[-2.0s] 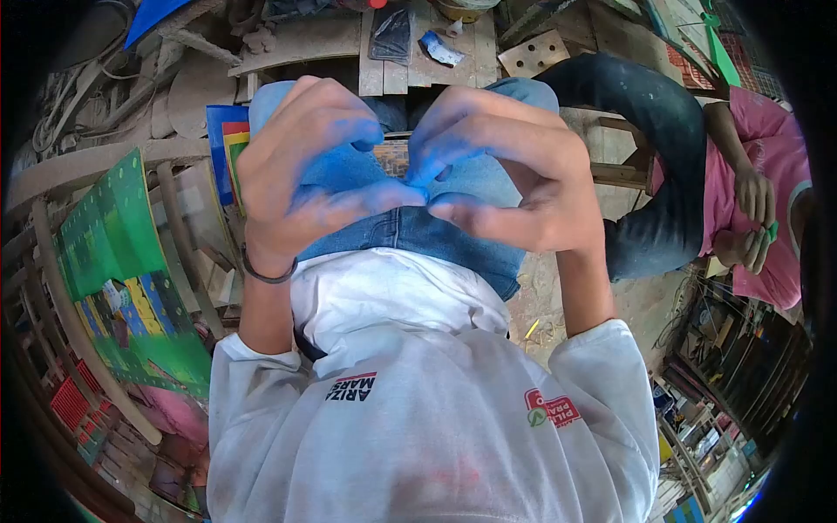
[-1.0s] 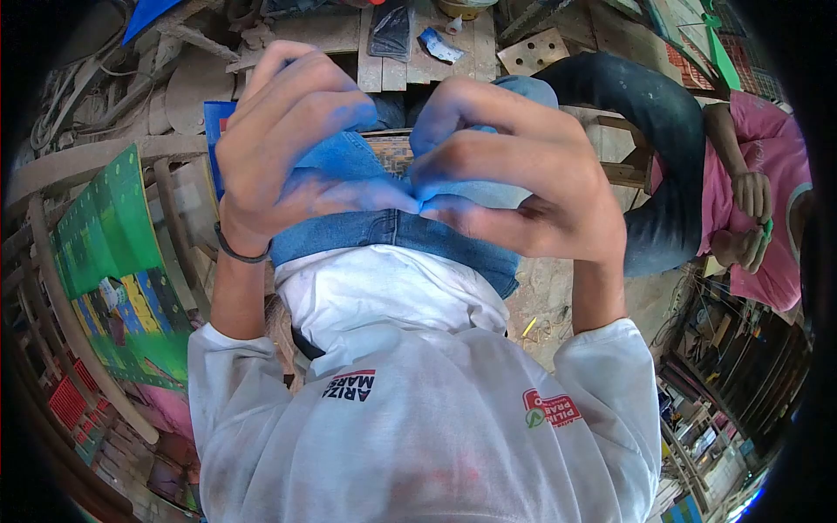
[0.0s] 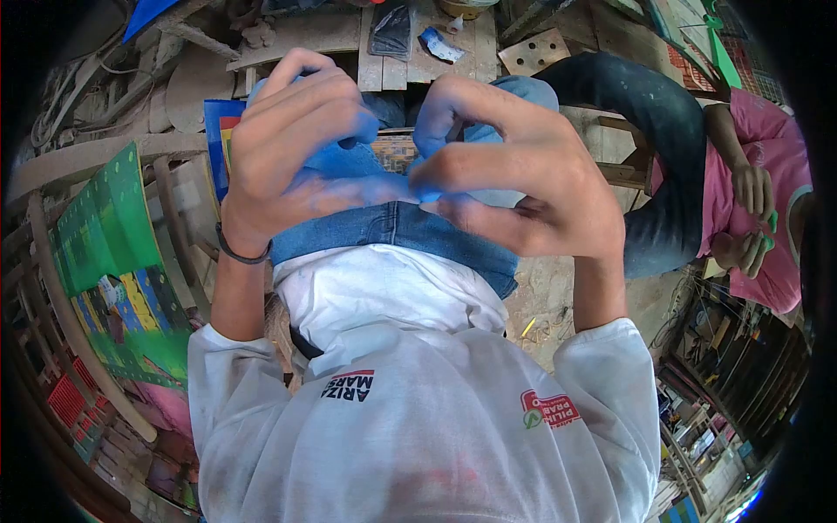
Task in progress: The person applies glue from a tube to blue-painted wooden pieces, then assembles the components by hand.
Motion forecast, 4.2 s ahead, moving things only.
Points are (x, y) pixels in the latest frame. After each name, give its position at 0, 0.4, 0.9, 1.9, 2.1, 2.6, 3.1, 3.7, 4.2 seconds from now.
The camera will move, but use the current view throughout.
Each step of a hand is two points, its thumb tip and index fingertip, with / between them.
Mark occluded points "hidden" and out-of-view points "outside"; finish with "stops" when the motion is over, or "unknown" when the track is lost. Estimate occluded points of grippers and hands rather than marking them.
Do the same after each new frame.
small blue paint sponge: hidden hidden hidden hidden hidden hidden (472, 122) (519, 73) (517, 68)
left hand: (397, 208)/(358, 133) (400, 212)/(365, 144) (408, 211)/(370, 147) (418, 193)/(384, 136) (421, 186)/(385, 133) (409, 171)/(388, 133) (383, 156)/(375, 147) (328, 86)/(321, 109) (355, 19)/(341, 36)
right hand: (445, 214)/(431, 187) (452, 214)/(435, 170) (456, 214)/(439, 172) (455, 185)/(438, 154) (442, 179)/(441, 151) (445, 177)/(462, 149) (473, 142)/(482, 122) (515, 77)/(521, 68) (513, 71)/(518, 63)

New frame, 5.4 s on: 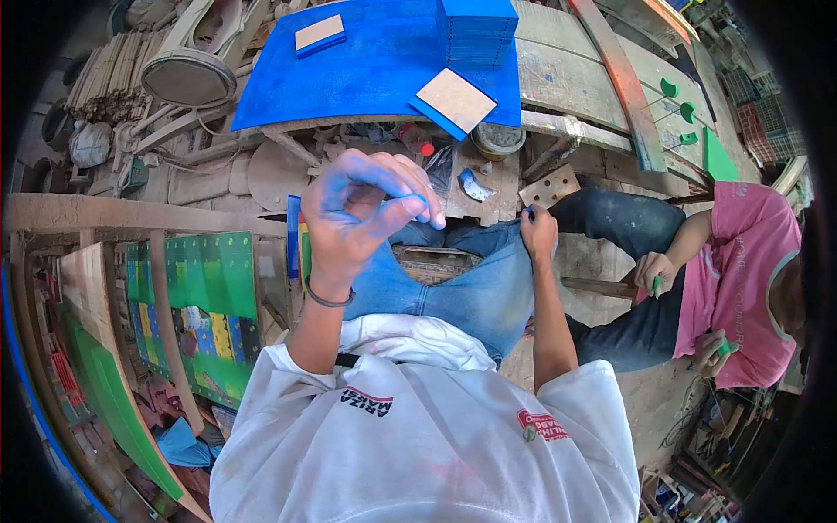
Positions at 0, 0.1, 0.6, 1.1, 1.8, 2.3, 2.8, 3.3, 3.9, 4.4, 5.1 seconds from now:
left hand: (416, 204)/(403, 187) (410, 198)/(401, 181) (398, 182)/(392, 171) (383, 176)/(390, 166) (382, 174)/(390, 168) (370, 185)/(378, 178) (328, 215)/(351, 201) (339, 215)/(355, 206) (337, 217)/(350, 210) (339, 219)/(351, 213) (347, 219)/(356, 213)

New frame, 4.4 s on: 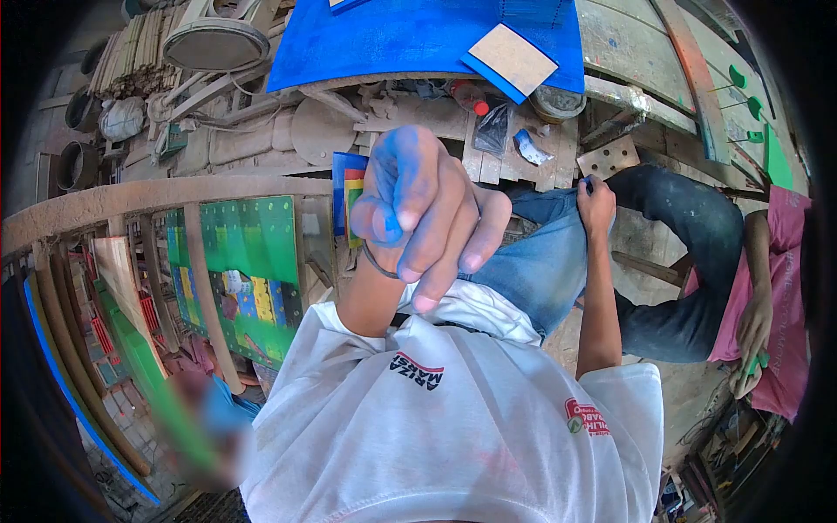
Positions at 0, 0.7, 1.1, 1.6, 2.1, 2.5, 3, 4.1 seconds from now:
left hand: (375, 233)/(391, 223) (385, 233)/(397, 224) (384, 222)/(400, 223) (402, 228)/(408, 226) (425, 216)/(422, 227) (400, 233)/(417, 233) (377, 244)/(382, 238) (450, 284)/(457, 204)
right hand: (585, 182)/(590, 177) (584, 181)/(591, 176) (584, 180)/(592, 176) (584, 181)/(591, 176) (584, 182)/(591, 178) (584, 183)/(590, 179) (584, 186)/(592, 179) (478, 288)/(487, 253)

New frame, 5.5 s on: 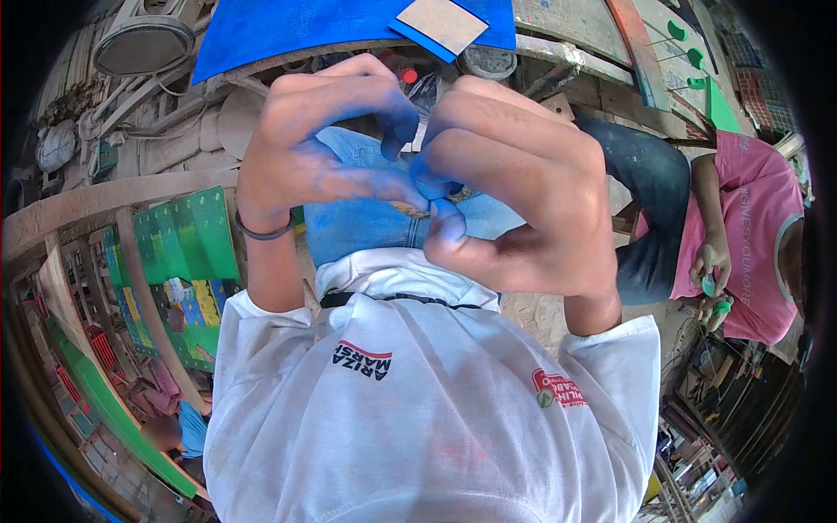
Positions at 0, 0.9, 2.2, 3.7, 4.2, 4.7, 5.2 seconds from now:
left hand: (415, 206)/(408, 125) (387, 207)/(379, 179) (353, 233)/(332, 185) (347, 164)/(334, 137) (391, 226)/(369, 166) (375, 262)/(358, 193) (320, 295)/(354, 238)
right hand: (444, 210)/(438, 171) (478, 192)/(480, 158) (424, 206)/(429, 167) (437, 203)/(440, 171) (427, 219)/(421, 177) (411, 245)/(405, 203) (411, 268)/(403, 221)

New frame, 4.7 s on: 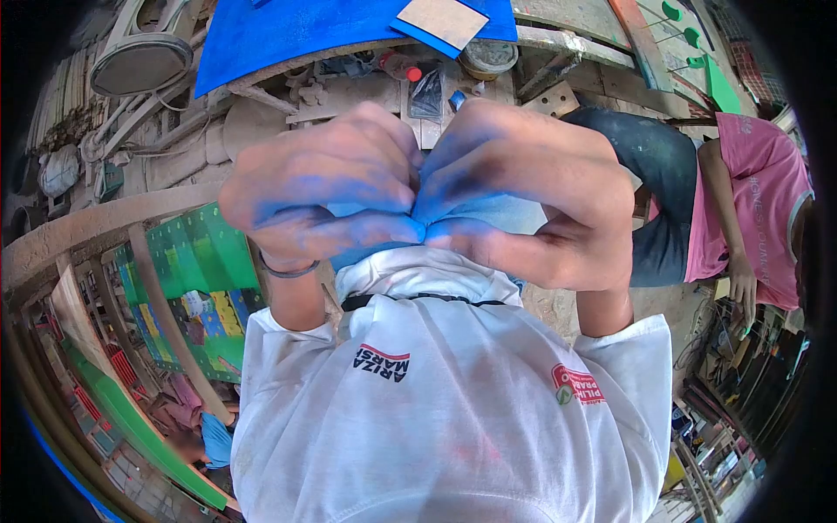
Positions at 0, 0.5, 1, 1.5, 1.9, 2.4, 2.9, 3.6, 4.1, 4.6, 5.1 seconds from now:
left hand: (413, 256)/(394, 187) (361, 292)/(391, 232) (398, 259)/(383, 224) (412, 260)/(397, 221) (428, 251)/(426, 219) (431, 242)/(419, 209) (432, 231)/(421, 198) (432, 207)/(417, 174) (436, 221)/(422, 180) (444, 232)/(436, 190) (424, 198)/(416, 172)
right hand: (448, 236)/(440, 195) (450, 259)/(440, 213) (463, 252)/(436, 202) (468, 255)/(456, 203) (471, 254)/(462, 195) (460, 258)/(458, 194) (455, 229)/(459, 188) (471, 194)/(469, 155) (486, 216)/(480, 174) (473, 231)/(475, 195) (460, 220)/(447, 174)

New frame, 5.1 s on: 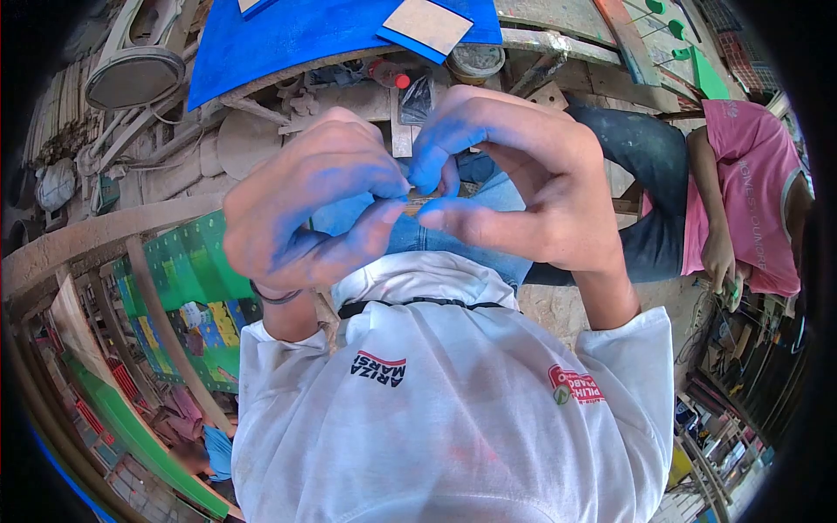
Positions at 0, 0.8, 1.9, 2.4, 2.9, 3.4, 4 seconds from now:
square wooden block with blue edges: (426, 27) (426, 27) (426, 27) (426, 27) (426, 27) (426, 27) outside
small blue paint sponge: hidden hidden (479, 227) (463, 220) (469, 210) (467, 199) (477, 25)
left hand: (405, 199)/(395, 173) (409, 223)/(387, 187) (334, 260)/(324, 265) (343, 283)/(348, 279) (354, 264)/(348, 260) (335, 202)/(340, 198) (325, 143)/(325, 138)
right hand: (443, 219)/(427, 175) (447, 231)/(439, 185) (472, 232)/(474, 224) (461, 213)/(459, 213) (466, 204)/(464, 203) (467, 192)/(463, 193) (458, 32)/(479, 11)

